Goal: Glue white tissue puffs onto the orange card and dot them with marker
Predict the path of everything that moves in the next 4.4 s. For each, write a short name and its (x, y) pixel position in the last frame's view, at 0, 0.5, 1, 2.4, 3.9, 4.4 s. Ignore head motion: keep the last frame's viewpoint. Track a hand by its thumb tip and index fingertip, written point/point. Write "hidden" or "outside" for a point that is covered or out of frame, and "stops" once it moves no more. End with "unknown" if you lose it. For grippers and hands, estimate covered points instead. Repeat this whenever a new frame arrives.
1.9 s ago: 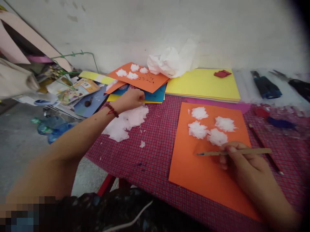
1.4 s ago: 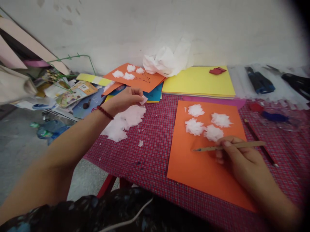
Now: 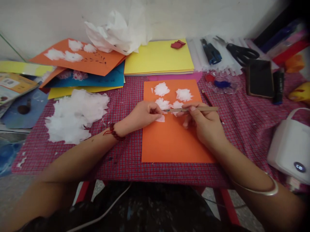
thin wooden stick: (193, 110) (190, 113) (189, 113) (187, 123) (219, 104) (217, 102)
small white tissue piece: (161, 119) (163, 117) (163, 116) (160, 109) hidden hidden
left hand: (160, 116)/(161, 118) (162, 114)/(160, 115) (160, 113)/(160, 114) (156, 111)/(160, 108) (160, 116)/(163, 105) (167, 121)/(171, 109)
right hand: (189, 105)/(184, 109) (185, 109)/(182, 113) (186, 109)/(182, 112) (184, 125)/(177, 123) (212, 102)/(209, 102) (211, 100)/(208, 99)

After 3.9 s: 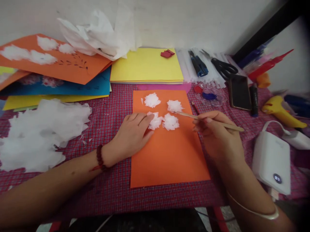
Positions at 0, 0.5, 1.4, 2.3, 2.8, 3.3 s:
orange card with four tissue puffs: (166, 135) (166, 135) (170, 127) (144, 89) (164, 76) hidden
thin wooden stick: (209, 122) (219, 136) (215, 122) hidden hidden hidden
left hand: (151, 130)/(153, 117) (157, 135)/(162, 121) (159, 152)/(160, 134) (124, 120)/(123, 107) (139, 122)/(138, 122) (28, 169)/(16, 173)
right hand: (202, 118)/(200, 119) (201, 115)/(198, 114) (204, 102)/(200, 97) (174, 97)/(172, 89) (197, 91)/(190, 88) (204, 89)/(193, 93)

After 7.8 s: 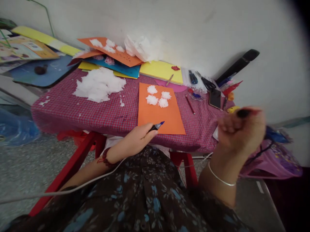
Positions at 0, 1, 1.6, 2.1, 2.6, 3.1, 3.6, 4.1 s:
black dual-tip marker: (154, 128) (159, 136) (159, 138) (162, 136) (148, 107) (123, 102) (126, 114) (83, 93)
black marker cap with blue end: (244, 113) (168, 130) hidden hidden hidden hidden hidden hidden
right hand: (248, 109)/(238, 112) (166, 128)/(162, 133) (172, 121)/(158, 129) (175, 118)/(164, 125) (159, 129)/(151, 138) (136, 129)/(142, 145) (136, 136)/(142, 153) (190, 114)/(185, 123)

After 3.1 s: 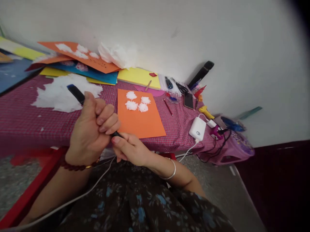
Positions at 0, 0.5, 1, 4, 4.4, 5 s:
black dual-tip marker: (94, 111) (100, 122) (44, 103) (183, 121) (178, 117) (189, 103)
left hand: (90, 87)/(96, 115) (104, 102)/(107, 128) (63, 94)/(63, 98) unknown
right hand: (110, 137)/(120, 153) (114, 144)/(122, 161) (167, 116)/(165, 125) (182, 119)/(178, 121) (174, 117)/(173, 114) (185, 99)/(183, 100)

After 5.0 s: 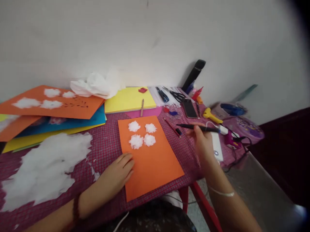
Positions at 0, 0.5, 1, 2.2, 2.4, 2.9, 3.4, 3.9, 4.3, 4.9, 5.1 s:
black dual-tip marker: (200, 128) (188, 109) (188, 110) (187, 110) (187, 109) (188, 110) (190, 110) (185, 112) (195, 112) (190, 112) (191, 112)
left hand: (130, 167)/(135, 165) (140, 152)/(138, 156) (166, 113)/(168, 115) (169, 114)/(167, 117) (169, 115)/(166, 117) (171, 133)/(169, 134) (156, 178)/(155, 180) (154, 177)/(157, 178) (153, 176)/(158, 178) (155, 174)/(159, 177) (156, 173)/(159, 176)
right hand: (194, 125)/(192, 124) (188, 105)/(188, 108) (188, 107)/(186, 110) (186, 108)/(185, 110) (187, 107)/(187, 109) (193, 104)/(191, 112) (197, 108)/(194, 112) (190, 109)/(189, 114) (195, 108)/(195, 110) (189, 109)/(190, 110) (189, 110)/(190, 110)

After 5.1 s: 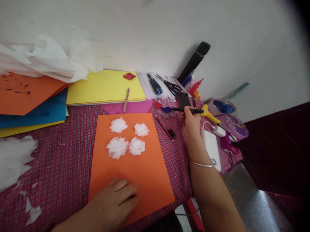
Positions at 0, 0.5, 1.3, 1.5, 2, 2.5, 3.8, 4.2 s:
black dual-tip marker: (187, 110) (187, 110) (189, 111) (189, 112) (187, 112) (192, 113) (147, 120) (144, 125)
left hand: (134, 205)/(140, 204) (133, 204)/(139, 206) (132, 203)/(139, 206) (132, 202)/(139, 206) (131, 201)/(140, 206) (130, 201)/(139, 207) (134, 211)/(131, 211) (135, 212)/(131, 211)
right hand: (185, 107)/(186, 108) (185, 107)/(186, 108) (187, 107)/(189, 109) (186, 109)/(187, 109) (182, 110)/(185, 109) (187, 111)/(190, 110) (158, 118)/(152, 116) (148, 128)/(144, 125)

